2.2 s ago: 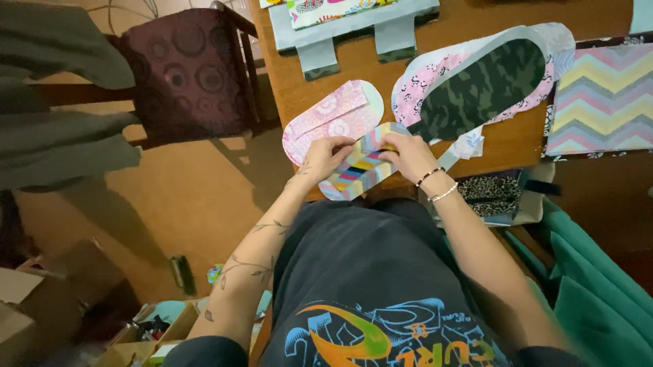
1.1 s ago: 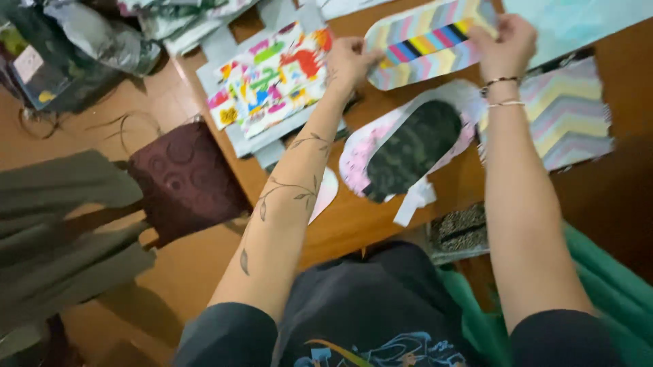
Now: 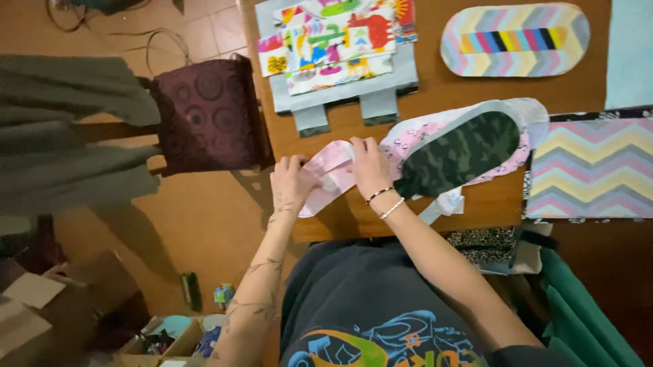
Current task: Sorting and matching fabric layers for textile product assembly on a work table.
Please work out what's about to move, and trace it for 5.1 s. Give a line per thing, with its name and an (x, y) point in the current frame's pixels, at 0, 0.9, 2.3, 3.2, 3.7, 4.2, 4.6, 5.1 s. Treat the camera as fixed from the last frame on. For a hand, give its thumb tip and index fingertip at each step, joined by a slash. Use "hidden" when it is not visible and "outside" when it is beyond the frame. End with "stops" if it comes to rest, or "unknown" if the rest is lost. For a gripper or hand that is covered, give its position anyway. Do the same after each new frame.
pink floral oval fabric set: (329, 175) (334, 175) (347, 193) (496, 79) (506, 48) (507, 45) stops
left hand: (320, 187)/(305, 160) (315, 191)/(308, 173) (313, 191)/(321, 188) (479, 69)/(460, 61) (496, 50)/(497, 2) (507, 37)/(479, 4) (501, 64)/(500, 16) (493, 68)/(505, 27)
right hand: (349, 169)/(353, 139) (358, 170)/(348, 176) (350, 180)/(365, 174) (570, 67)/(609, 35) (577, 36)/(609, 5) (583, 43)/(615, 15) (591, 39)/(611, 16) (546, 44)/(568, 14)

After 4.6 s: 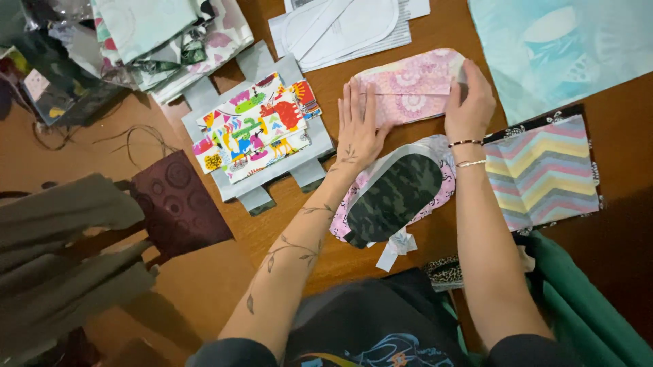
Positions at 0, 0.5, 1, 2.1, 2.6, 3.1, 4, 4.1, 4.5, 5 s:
pink floral oval fabric set: (408, 87) (405, 86) (409, 85) (407, 100) stops
camouflage oval fabric with grey lining: (395, 197) (395, 197) (395, 197) (391, 195) (346, 218) (326, 228) (322, 226) (323, 226) (400, 249) (373, 205)
white fabric strip: (404, 242) (404, 242) (404, 242) (404, 242) (374, 257) (419, 184) stops
camouflage fabric strip: (354, 240) (354, 240) (354, 240) hidden hidden hidden hidden hidden hidden (305, 273)
stack of white oval lining pieces: (428, 143) (428, 143) (428, 143) (326, 192) (283, 219) (276, 222) (276, 222) (276, 222) (299, 215) (280, 224)
pink flamingo-print oval fabric: (343, 212) (343, 212) (343, 212) (324, 218) (283, 242) (287, 246) (287, 246) (287, 246) (314, 243) (299, 251)
left hand: (391, 120)/(370, 86) (388, 122)/(380, 91) (390, 126)/(383, 79) (390, 227)/(383, 176) (347, 250)/(337, 204) (312, 248)/(296, 228) (302, 232)/(295, 224) (305, 232)/(295, 223) (342, 271)/(335, 219) (333, 262)/(300, 226)
right hand: (457, 82)/(465, 61) (416, 99)/(423, 72) (439, 82)/(442, 72) (426, 157)/(440, 136) (381, 256)/(387, 248) (382, 215)/(400, 202) (335, 221)/(354, 202) (336, 218)/(347, 205) (424, 231)/(417, 221) (376, 189)/(384, 170)

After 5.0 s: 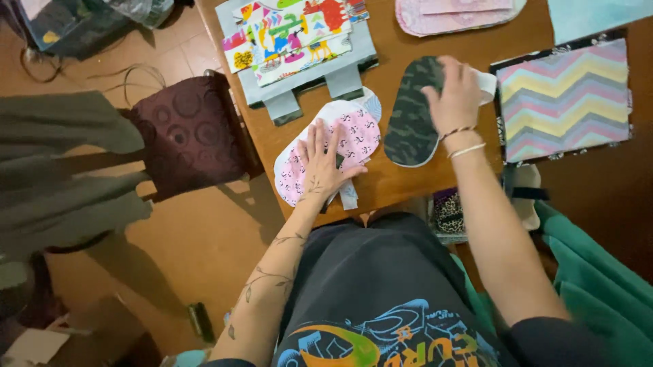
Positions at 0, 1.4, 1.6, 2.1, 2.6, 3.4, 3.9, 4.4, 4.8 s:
camouflage oval fabric with grey lining: (416, 110) (428, 115) (427, 116) (437, 122) (434, 117) (429, 119) stops
white fabric strip: (487, 84) (487, 84) (487, 84) (487, 84) (487, 84) (487, 84) (487, 84) (487, 84) (468, 70)
white fabric strip: (349, 196) (349, 196) (349, 196) (349, 196) (349, 196) (349, 196) (357, 176) (465, 64) (462, 66)
camouflage fabric strip: (333, 183) (332, 188) (331, 188) (335, 187) (334, 190) (313, 172) (316, 171) (325, 172) (322, 167)
stack of white oval lining pieces: (318, 120) (324, 116) (318, 122) (319, 121) (333, 122) (268, 122) (274, 139) stops
pink flamingo-print oval fabric: (335, 151) (334, 153) (337, 152) (338, 150) (342, 164) (302, 149) stops
left hand: (366, 170)/(339, 125) (328, 141)/(321, 135) (332, 150)/(303, 121) (337, 166)/(305, 142) (337, 171)/(321, 164) (305, 152)/(290, 150) (313, 157)/(291, 164) (329, 166)/(312, 147) (329, 166)/(303, 158)
right hand: (425, 88)/(440, 62) (442, 142)/(461, 124) (455, 132)/(459, 127) (463, 142)/(471, 142) (451, 141)/(471, 134) (428, 139)/(449, 119) (373, 171)/(368, 160) (493, 76)/(491, 78) (462, 84)/(487, 58)

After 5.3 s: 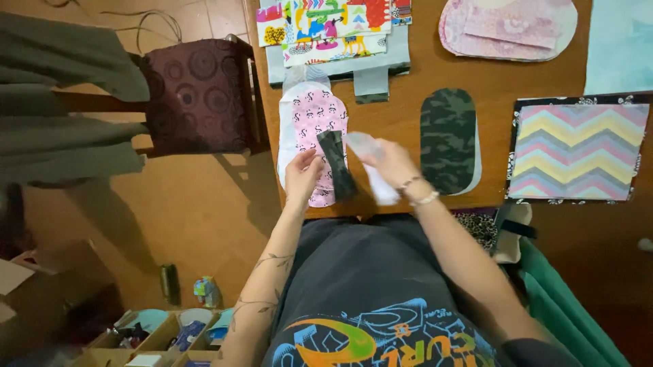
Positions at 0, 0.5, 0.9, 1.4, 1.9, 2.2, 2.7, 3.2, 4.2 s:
white fabric strip: (373, 165) (342, 142) (381, 135) (364, 65) (314, 86) stops
white fabric strip: (369, 159) (344, 138) (388, 129) (377, 56) (363, 57) (363, 57) hidden hidden hidden
camouflage fabric strip: (336, 163) (351, 178) (374, 152) (365, 71) stops
camouflage fabric strip: (347, 185) (347, 185) (347, 185) (347, 185) (347, 185) (345, 182) (371, 67) (376, 64) (376, 64)
pink flamingo-print oval fabric: (318, 141) (318, 141) (318, 141) (318, 141) (318, 141) (318, 141) (318, 141) (312, 159) (360, 179)
left hand: (320, 159)/(314, 149) (342, 156)/(343, 147) (324, 179)/(325, 162) (309, 177)/(310, 158) (303, 162)/(291, 145) (315, 166)/(299, 145) (307, 166)/(292, 141) (309, 173)/(310, 168) (347, 160)/(342, 151)
right hand: (363, 159)/(371, 150) (337, 152)/(358, 145) (376, 135)/(392, 126) (362, 52)/(378, 36) (344, 121)/(355, 108) (345, 192)/(348, 182) (377, 26)/(385, 25) (319, 185)/(312, 172) (391, 150)/(384, 147)

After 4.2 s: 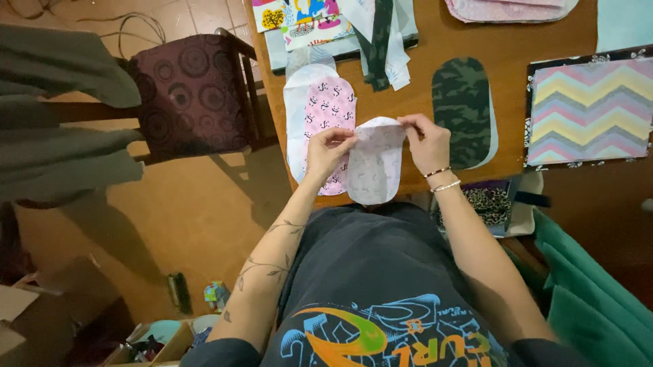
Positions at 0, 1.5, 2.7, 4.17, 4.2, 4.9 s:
pink flamingo-print oval fabric: (374, 160) (398, 137) (401, 132) hidden hidden hidden
pink flamingo-print oval fabric: (330, 118) (330, 118) (333, 133) (396, 140) (395, 141) hidden
pink flamingo-print oval fabric: hidden hidden hidden (316, 181) (323, 181) (387, 152)
left hand: (360, 141)/(354, 132) (373, 107)/(370, 104) (319, 137)/(307, 118) (318, 140)/(317, 134) (323, 139)/(322, 133) (369, 131)/(365, 126)
right hand: (406, 126)/(399, 124) (409, 133)/(416, 116) (406, 137)/(423, 109) (404, 132)/(422, 116) (397, 135)/(415, 116) (421, 150)/(425, 145)

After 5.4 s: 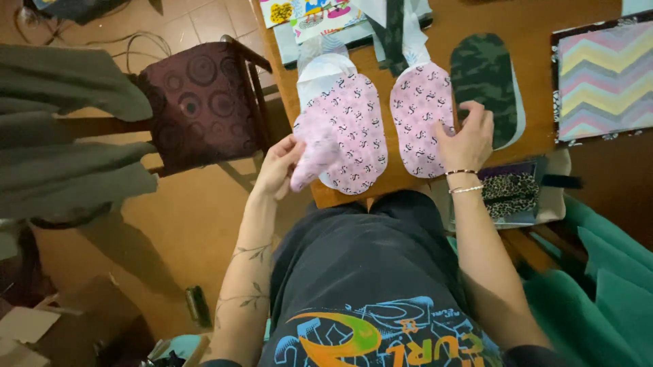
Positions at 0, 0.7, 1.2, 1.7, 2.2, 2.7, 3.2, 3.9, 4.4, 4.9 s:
pink flamingo-print oval fabric: (314, 151) (342, 176) (352, 163) (355, 173) (354, 191) (354, 177) (352, 166) (357, 168) (352, 166) (345, 171)
pink flamingo-print oval fabric: (349, 117) (338, 112) (342, 110) (373, 122) (432, 163) (424, 125) (424, 123) (427, 124) (423, 116) (423, 116)
pink flamingo-print oval fabric: hidden (359, 117) (359, 117) (359, 117) (359, 117) (359, 117) (359, 117) (359, 117) (359, 117) (347, 126)
left hand: (305, 143)/(307, 143) (329, 156)/(326, 156) (333, 144)/(325, 138) (348, 156)/(349, 146) (348, 175)/(351, 168) (344, 157)/(341, 148) (343, 122)/(326, 92) (404, 102)/(402, 97) (349, 125)/(346, 104) (337, 143)/(327, 144)
right hand: (440, 126)/(463, 107) (351, 127)/(359, 121) (360, 116)/(363, 115) (397, 129)/(401, 119) (443, 147)/(452, 124) (443, 113)/(454, 99) (448, 113)/(459, 103) (450, 109)/(456, 96) (427, 107)/(441, 86) (355, 127)/(371, 106)

